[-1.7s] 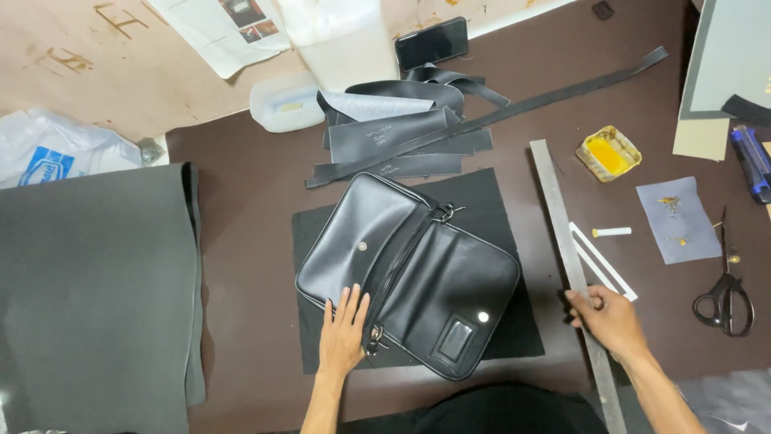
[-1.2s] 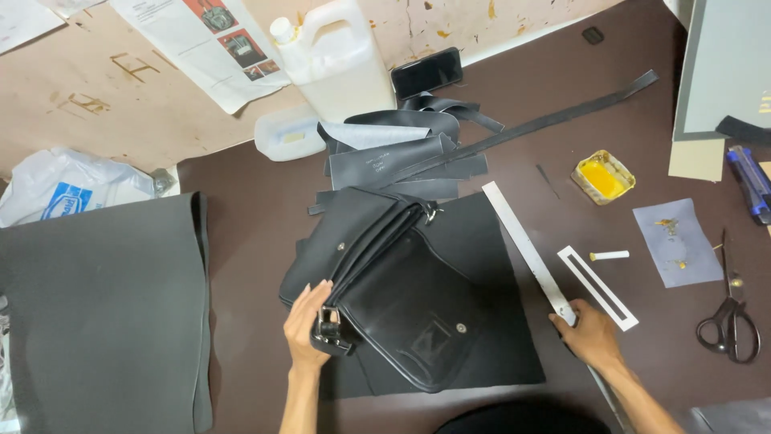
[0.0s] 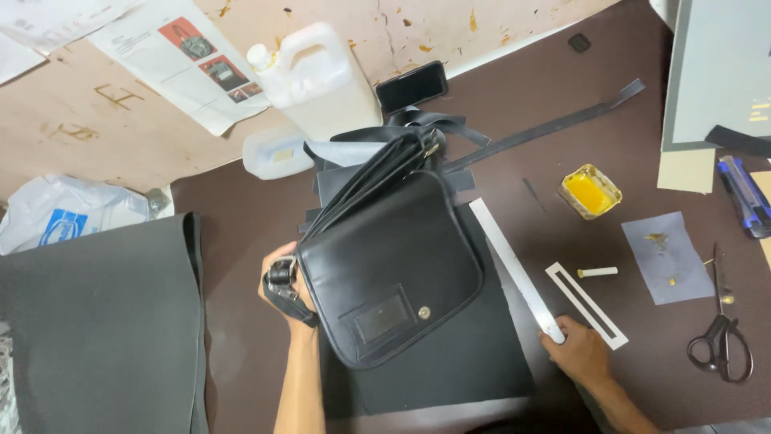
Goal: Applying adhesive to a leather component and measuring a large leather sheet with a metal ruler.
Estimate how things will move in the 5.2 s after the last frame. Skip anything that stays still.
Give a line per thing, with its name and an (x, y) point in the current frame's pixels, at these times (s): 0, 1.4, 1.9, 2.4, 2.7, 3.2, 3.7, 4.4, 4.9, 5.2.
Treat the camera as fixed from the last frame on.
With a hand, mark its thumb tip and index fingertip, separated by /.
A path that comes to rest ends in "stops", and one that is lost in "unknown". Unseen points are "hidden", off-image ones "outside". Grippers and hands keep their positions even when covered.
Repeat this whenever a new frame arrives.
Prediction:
black leather bag: (388, 259) (545, 86) (523, 149) stops
long metal ruler: (546, 321) (544, 318) (542, 316) (581, 342) (603, 335) (571, 315) (573, 309) (571, 306) (579, 301) (590, 297)
black fabric sheet: (440, 356) (440, 356) (375, 323) (344, 351) (349, 348) (359, 341) (363, 329) (369, 326) stops
left hand: (305, 254)/(295, 244) (438, 139)/(428, 127) (387, 342)/(335, 333) (361, 361)/(305, 338) (389, 356)/(333, 328) (385, 352)/(330, 333) (348, 327)/(309, 322) (414, 329)/(370, 309) (433, 343)/(416, 325) (449, 346)/(429, 323)
right hand: (542, 334)/(554, 342) (536, 332)/(553, 344) (539, 326)/(560, 335) (580, 360)/(586, 334) (587, 346)/(572, 320) (573, 328)/(555, 307) (563, 326)/(549, 306) (564, 318)/(548, 297) (569, 315)/(552, 293) (589, 311)/(569, 289)

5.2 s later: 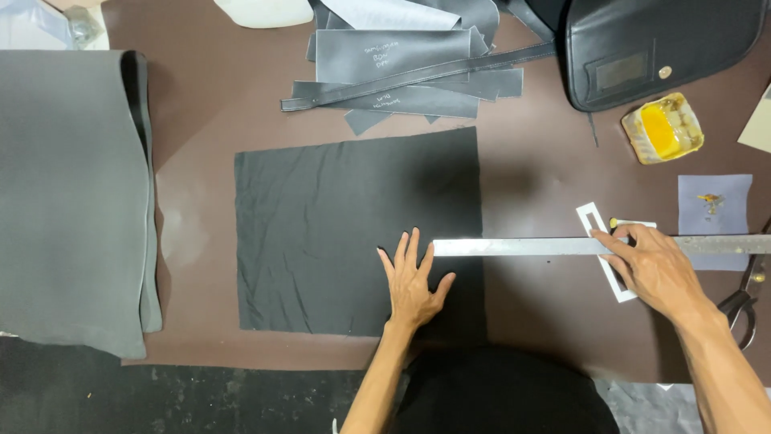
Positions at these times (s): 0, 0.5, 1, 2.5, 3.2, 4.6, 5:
long metal ruler: (617, 246) (623, 248) (630, 251) (628, 248) (626, 245) (659, 243) (661, 242)
left hand: (452, 273)/(433, 245) (456, 273)/(440, 240) (464, 275)/(450, 241) (468, 277)/(448, 241) (501, 295)/(480, 248) (497, 286)/(475, 246) (495, 284)/(476, 246)
right hand: (609, 260)/(596, 234) (614, 260)/(604, 234) (624, 266)/(613, 236) (624, 261)/(612, 236) (625, 260)/(612, 235) outside outside

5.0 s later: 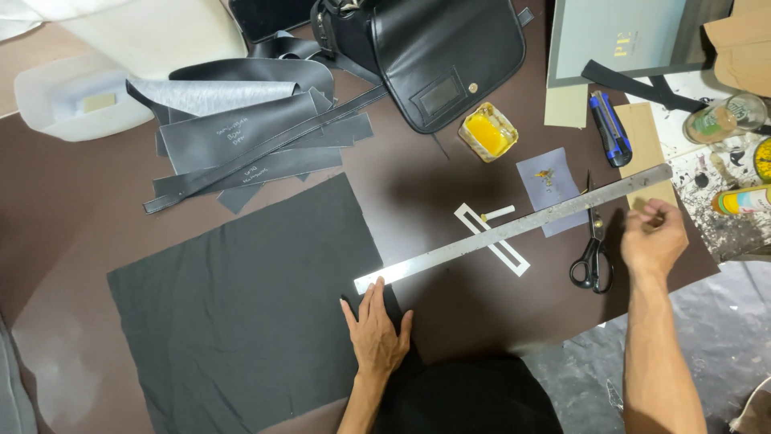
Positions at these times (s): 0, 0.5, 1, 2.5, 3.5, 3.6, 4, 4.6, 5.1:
long metal ruler: (520, 225) (522, 225) (524, 223) (514, 234) (504, 238) (504, 237) (503, 233) (494, 236) (490, 237)
thin gold marking pen: (590, 190) (590, 190) (590, 190) (590, 153) (495, 242) (496, 243) (495, 240) (490, 230) (387, 253)
right hand: (635, 212)/(649, 203) (609, 223)/(622, 214) (607, 183)/(605, 171) (602, 172)/(601, 156) (506, 249)/(496, 228) (507, 246)/(496, 227) (507, 244)/(496, 225) (492, 244)/(488, 225) (384, 256)/(377, 252)

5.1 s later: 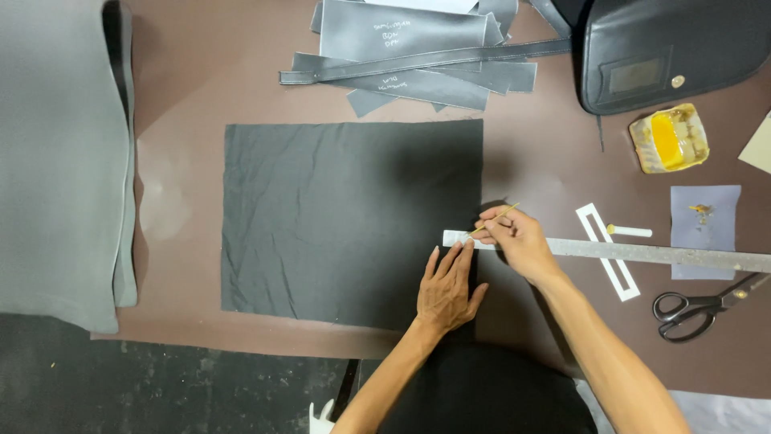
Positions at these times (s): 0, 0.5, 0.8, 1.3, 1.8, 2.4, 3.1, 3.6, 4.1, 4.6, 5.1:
long metal ruler: (624, 252) (620, 249) (620, 249) (620, 249) (621, 249) (628, 254) (646, 248) (610, 253) (581, 256) (583, 256) (576, 267)
thin gold marking pen: (494, 219) (456, 228) (455, 224) (449, 224) (449, 224) (578, 234) (606, 238) (624, 240) (589, 210) (588, 214) (603, 326)
left hand: (487, 282)/(471, 240) (487, 282)/(470, 244) (486, 282)/(471, 245) (487, 283)/(471, 247) (487, 283)/(471, 249) (482, 286)/(465, 242) (431, 268)/(388, 220) stops
right hand: (488, 221)/(482, 214) (448, 227)/(446, 226) (447, 227)/(443, 227) (443, 226)/(442, 228) (443, 227)/(441, 229) (579, 249)/(576, 227) (599, 240)/(601, 237) (605, 234)/(607, 231) (578, 204)/(582, 208) (573, 209)/(585, 209) (581, 323)/(607, 315)

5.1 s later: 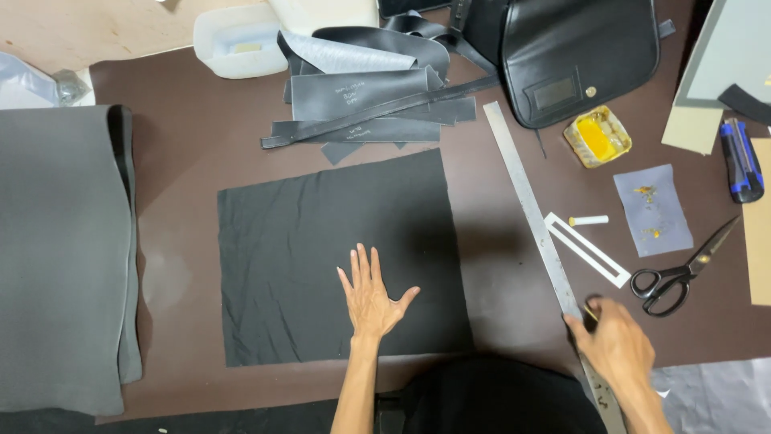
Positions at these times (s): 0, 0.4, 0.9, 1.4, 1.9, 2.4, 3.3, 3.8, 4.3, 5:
long metal ruler: (552, 263) (552, 266) (546, 266) (471, 295) (423, 301) (424, 295) stops
thin gold marking pen: (590, 313) (593, 346) (591, 366) hidden hidden hidden hidden hidden hidden hidden
left hand: (419, 286)/(372, 248) (424, 284)/(377, 244) (425, 272)/(389, 233) (411, 261)/(383, 226) (401, 213)/(387, 183) (410, 216)/(398, 184) (412, 219)/(405, 186) stops
right hand: (569, 314)/(592, 303) (577, 357)/(598, 343) (580, 360)/(576, 367) (482, 408)/(485, 410) (435, 393)/(438, 399) (438, 389)/(440, 393) stops

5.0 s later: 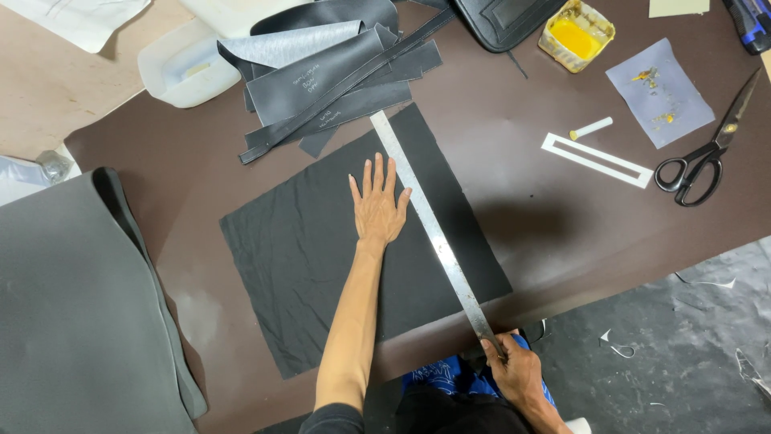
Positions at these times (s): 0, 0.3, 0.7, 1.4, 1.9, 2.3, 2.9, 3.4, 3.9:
long metal ruler: (446, 257) (446, 257) (446, 257) (446, 257) (446, 257) (448, 258) (446, 256) (568, 254) (621, 235)
right hand: (485, 344)/(490, 351) (485, 344)/(490, 350) (486, 344)/(491, 348) (485, 345)/(490, 350) (486, 345)/(491, 350) (486, 343)/(495, 353) (491, 344)/(494, 351) (744, 275)/(728, 250) (758, 221)/(758, 202)

